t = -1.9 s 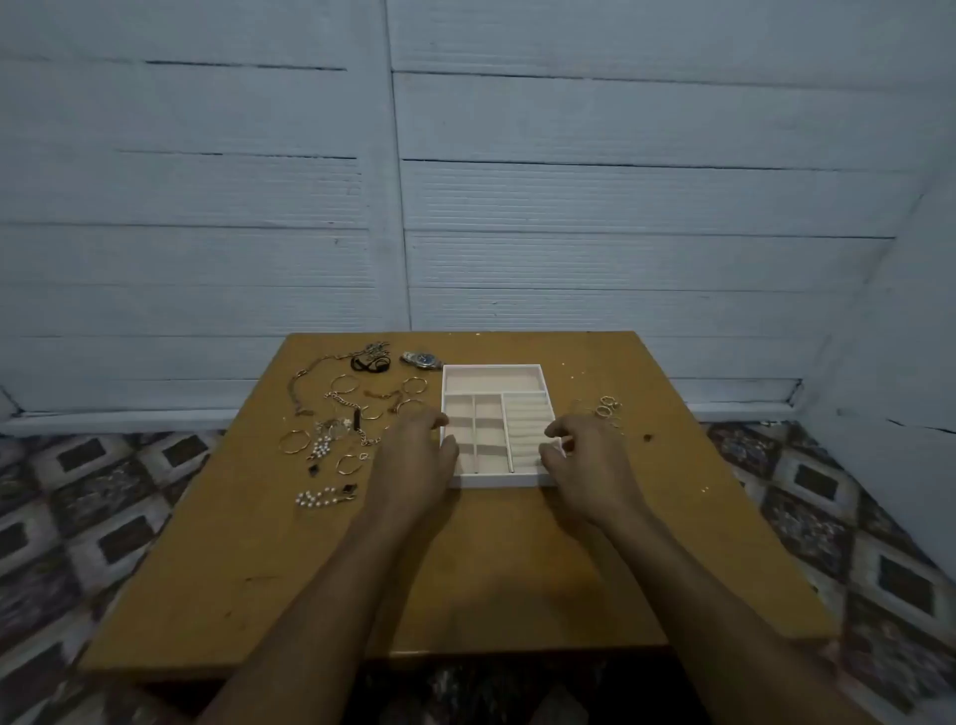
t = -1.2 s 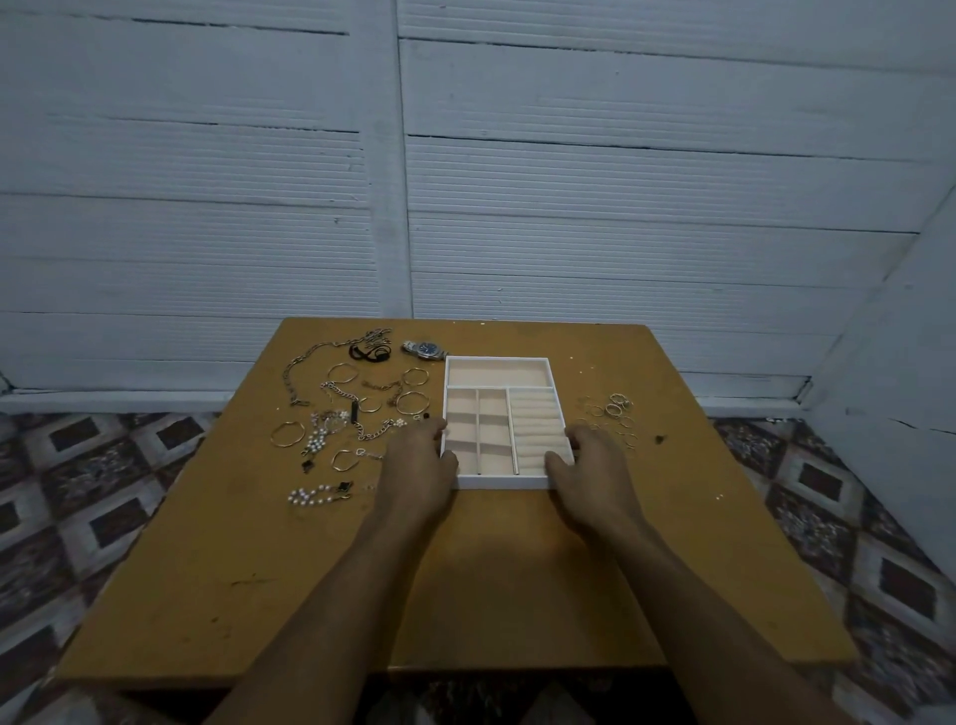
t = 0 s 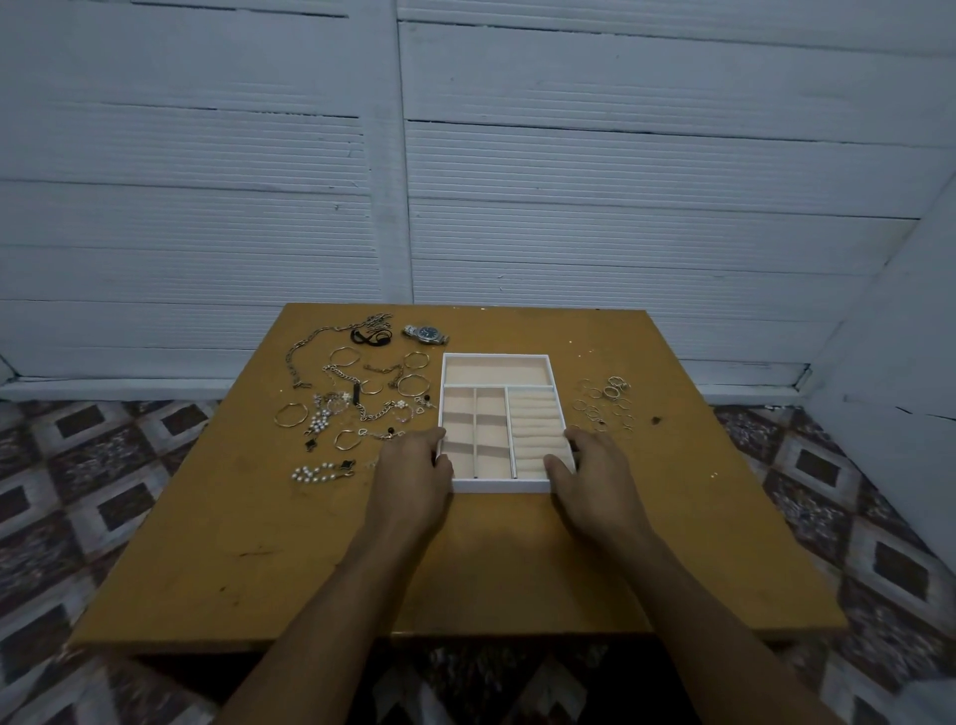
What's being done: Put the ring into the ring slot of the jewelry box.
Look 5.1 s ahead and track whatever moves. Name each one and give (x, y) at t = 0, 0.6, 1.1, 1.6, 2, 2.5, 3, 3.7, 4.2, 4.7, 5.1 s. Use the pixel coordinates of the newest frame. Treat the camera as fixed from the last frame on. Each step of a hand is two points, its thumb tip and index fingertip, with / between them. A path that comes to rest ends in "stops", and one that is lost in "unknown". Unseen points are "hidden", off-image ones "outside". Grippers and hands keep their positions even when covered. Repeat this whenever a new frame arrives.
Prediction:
thin gold ring: hidden hidden hidden hidden hidden (517, 361) (515, 384) (519, 390) stops
thin gold ring: hidden hidden hidden hidden hidden (606, 427) (598, 408) (589, 404) (587, 402) (589, 400) (552, 389)
left hand: (439, 448)/(439, 418) (581, 410)/(571, 398) (575, 431)/(571, 408) (571, 435)/(571, 409) (583, 420)/(580, 419) (532, 380)/(524, 370) (524, 387)/(522, 384) (517, 386)/(524, 381) (509, 390)/(525, 386) (513, 393)/(528, 387) (507, 381)/(516, 372)
right hand: (550, 448)/(562, 423) (624, 436)/(614, 436) (605, 435)/(610, 432) (605, 436)/(605, 433) (606, 437)/(610, 435) (607, 436)/(611, 435) (602, 405)/(599, 407) (594, 398)/(589, 399) (593, 394)/(589, 395) (595, 395)/(588, 397) (552, 384)/(549, 386)

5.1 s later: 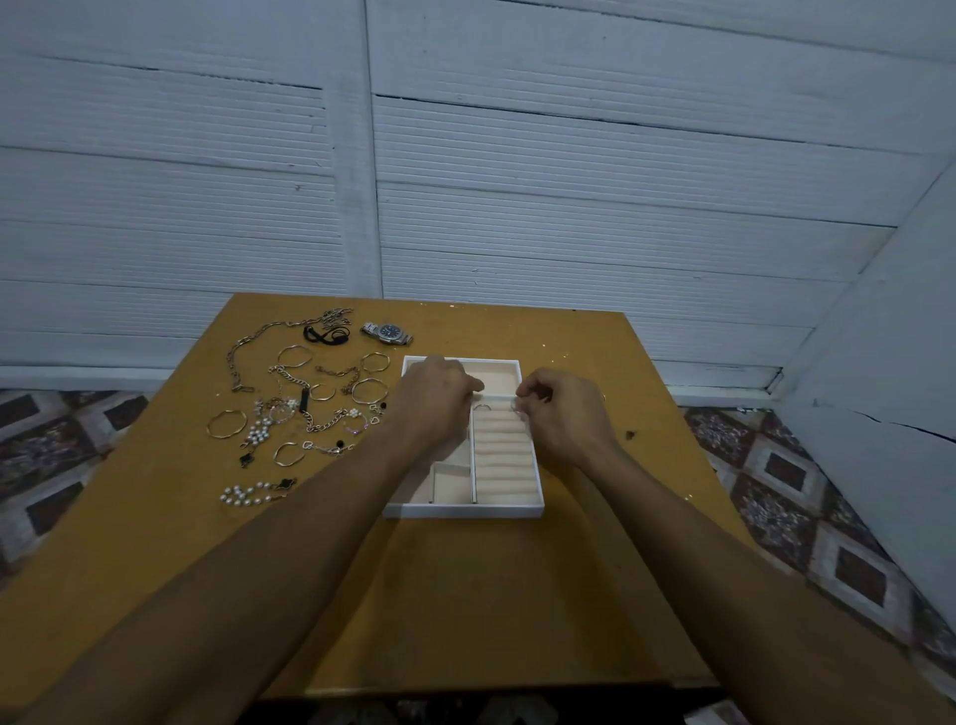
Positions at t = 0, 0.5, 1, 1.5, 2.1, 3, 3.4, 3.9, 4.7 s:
thin gold ring: (520, 402) (499, 400) (498, 407) (496, 408) (498, 409) hidden hidden (499, 408) (499, 408)
left hand: (471, 391)/(483, 380) (461, 384)/(463, 378) (458, 383)/(463, 379) (458, 384)/(460, 381) (457, 384)/(460, 376) (573, 432)/(572, 413) (581, 442)/(580, 427) (579, 440)/(576, 431) (508, 384)/(507, 378)
right hand: (520, 396)/(517, 398) (503, 396)/(498, 401) (509, 397)/(491, 396) (511, 400)/(492, 396) (522, 403)/(496, 398) (629, 445)/(617, 444) (618, 452)/(607, 449) (618, 450)/(607, 447) (602, 449)/(596, 444)

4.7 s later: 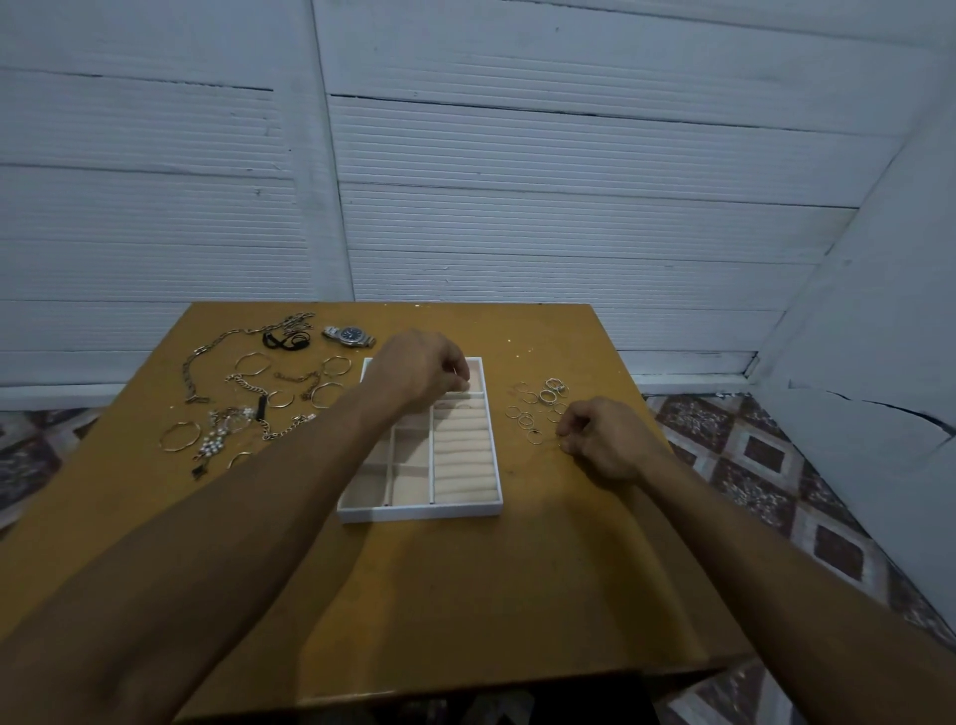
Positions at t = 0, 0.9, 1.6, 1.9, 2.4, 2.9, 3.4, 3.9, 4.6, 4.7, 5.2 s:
thin gold ring: (463, 383) (474, 400) (475, 403) (474, 403) (472, 404) hidden hidden hidden hidden hidden hidden
thin gold ring: hidden (557, 451) (542, 414) (529, 391) (512, 388) (442, 405) (437, 410) hidden hidden hidden hidden
left hand: (466, 381)/(465, 375) (482, 392)/(482, 385) (469, 391)/(483, 385) (470, 397)/(484, 387) (435, 409)/(470, 376) (351, 409)/(369, 389) (348, 413)/(366, 393) (348, 410)/(367, 394) (355, 418)/(373, 400) (355, 418)/(372, 401) (364, 420)/(381, 399)
right hand: (564, 441)/(558, 437) (554, 449)/(554, 446) (546, 407)/(543, 410) (534, 382)/(530, 382) (518, 381)/(510, 382) (454, 400)/(445, 407) (439, 398)/(434, 400) (439, 405)/(435, 406) (451, 418)/(438, 423) (452, 417)/(435, 418) (456, 414)/(431, 411)

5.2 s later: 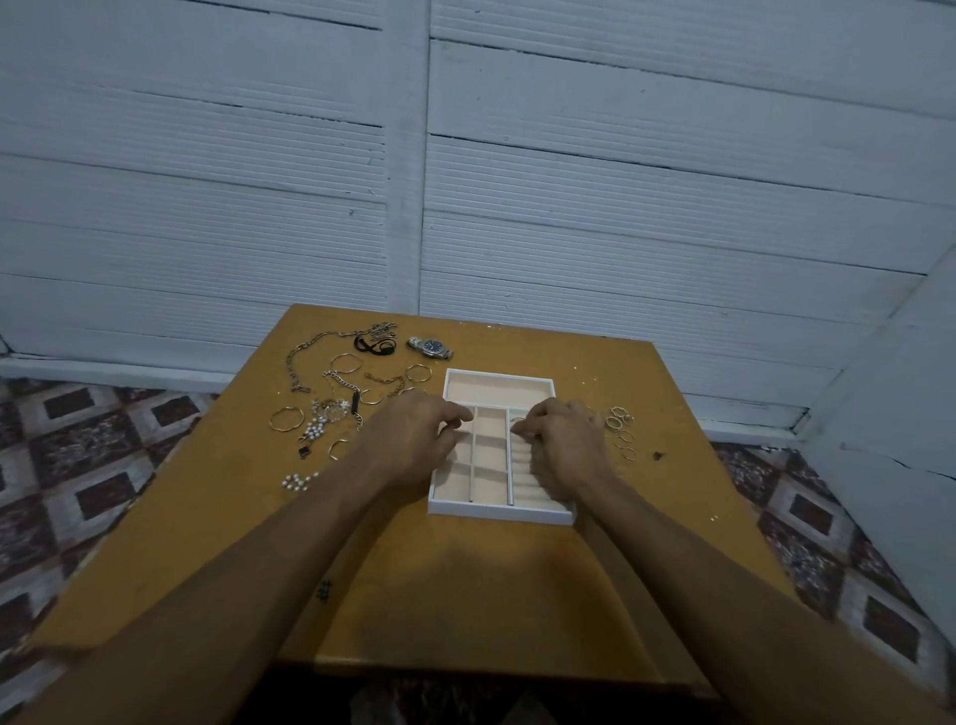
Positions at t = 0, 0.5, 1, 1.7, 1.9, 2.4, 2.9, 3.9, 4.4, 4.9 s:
thin gold ring: hidden hidden hidden hidden hidden hidden (528, 406) (533, 421) stops
thin gold ring: hidden hidden hidden hidden hidden hidden hidden (622, 476) (611, 470) (597, 444)
left hand: (457, 422)/(470, 406) (536, 421)/(538, 418) (591, 434)/(594, 430) (602, 443)/(598, 422) (603, 448)/(594, 430) (614, 441)/(606, 432) (549, 406)/(543, 401) (535, 414)/(541, 410) (528, 423)/(542, 421) (526, 424)/(541, 413)
right hand: (532, 428)/(508, 422) (616, 431)/(600, 434) (605, 452)/(608, 457) (625, 460)/(633, 462) (640, 470)/(652, 468) (653, 471)/(653, 468) (633, 454)/(626, 448) (626, 465)/(615, 465) (612, 460)/(604, 462) (603, 435)/(596, 436)

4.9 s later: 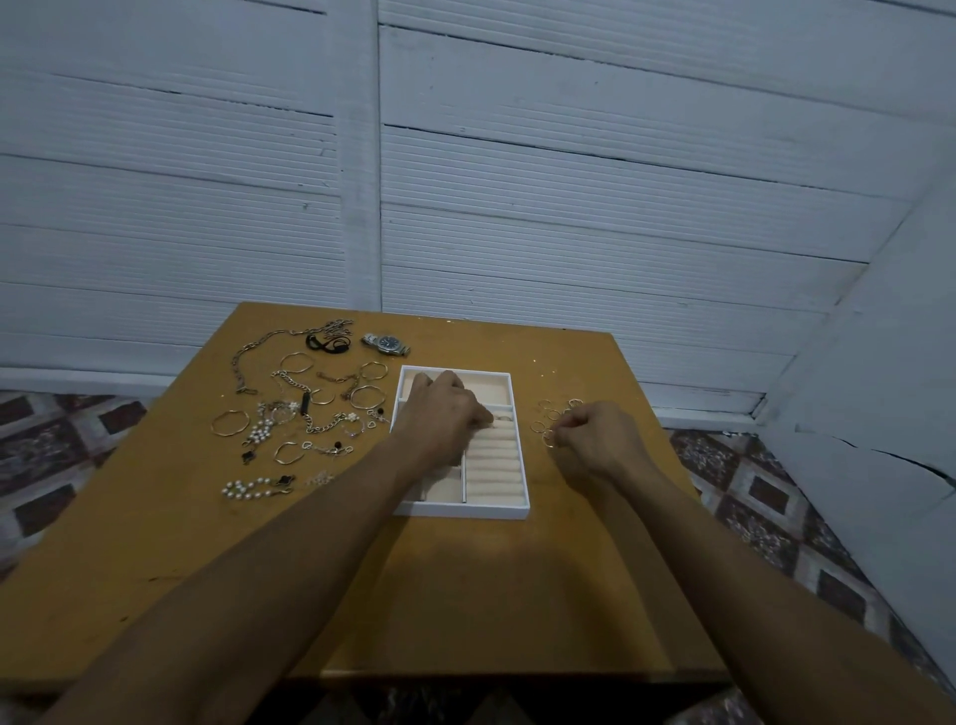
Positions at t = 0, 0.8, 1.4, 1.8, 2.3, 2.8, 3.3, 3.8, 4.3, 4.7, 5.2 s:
thin gold ring: (550, 438) (500, 422) (498, 427) (501, 428) (505, 429) (505, 429) (505, 429) (505, 429) (505, 429) (505, 429) hidden
thin gold ring: hidden hidden hidden hidden hidden hidden hidden hidden (535, 416) (463, 421) (419, 435)
thin gold ring: hidden hidden hidden hidden hidden hidden hidden hidden (592, 447) (545, 439) (479, 428)
left hand: (480, 419)/(496, 408) (407, 417)/(421, 412) (428, 428)/(432, 425) (440, 431)/(443, 426) (475, 425)/(477, 422) (541, 416)/(540, 412) (543, 420)/(542, 413) (546, 424)/(540, 414) (545, 405)/(538, 396) (469, 410)/(468, 407) (422, 422)/(422, 417)
right hand: (557, 428)/(551, 429) (504, 408)/(503, 411) (507, 422)/(499, 422) (512, 433)/(495, 416) (561, 407)/(551, 398) (586, 441)/(596, 443) (585, 439)/(590, 441) (593, 445)/(594, 440) (591, 435)/(594, 438) (546, 427)/(548, 428) (488, 423)/(481, 428)

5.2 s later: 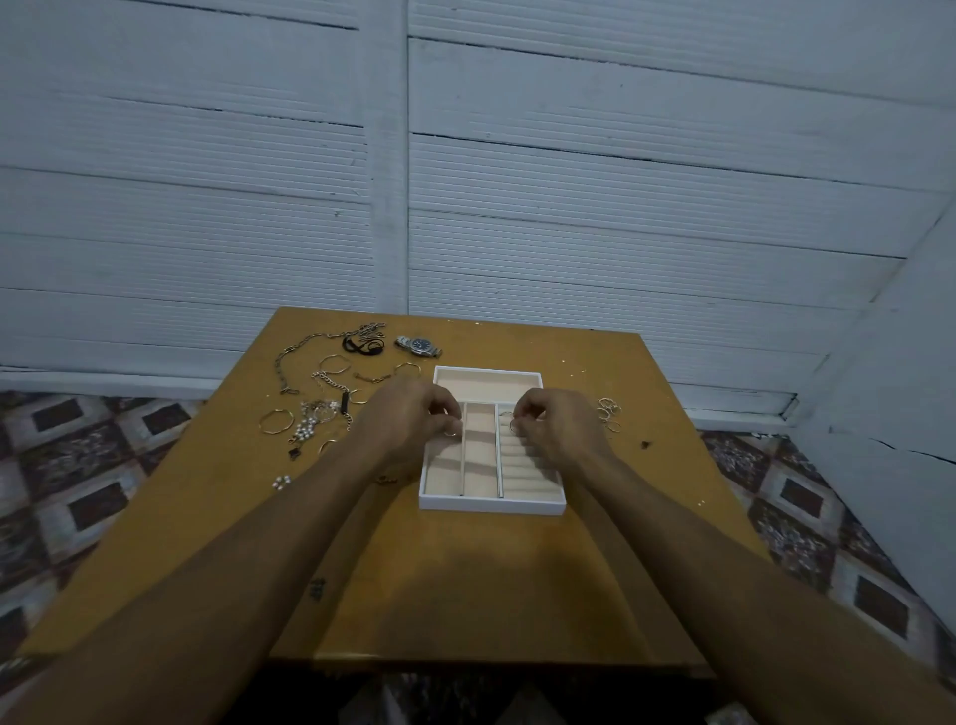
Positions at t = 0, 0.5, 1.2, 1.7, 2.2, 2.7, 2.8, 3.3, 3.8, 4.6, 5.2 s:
thin gold ring: (456, 432) (456, 434) (455, 437) (456, 436) (476, 432) (527, 427) (529, 427) hidden hidden hidden hidden
left hand: (459, 420)/(459, 415) (458, 424)/(460, 420) (457, 428)/(459, 424) (460, 428)/(462, 425) (479, 422)/(477, 422) (534, 418)/(530, 416) (537, 417)/(531, 413) (529, 417)/(536, 406) (523, 429)/(533, 422) (545, 409)/(554, 401) (594, 427)/(577, 404)
right hand: (522, 421)/(516, 426) (504, 427)/(498, 431) (519, 438)/(504, 434) (530, 435)/(512, 429) (539, 428)/(516, 420) (599, 438)/(579, 435) (602, 439)/(581, 436) (599, 441)/(576, 437) (599, 441)/(579, 437) (647, 427)/(642, 415) (614, 415)/(614, 414)

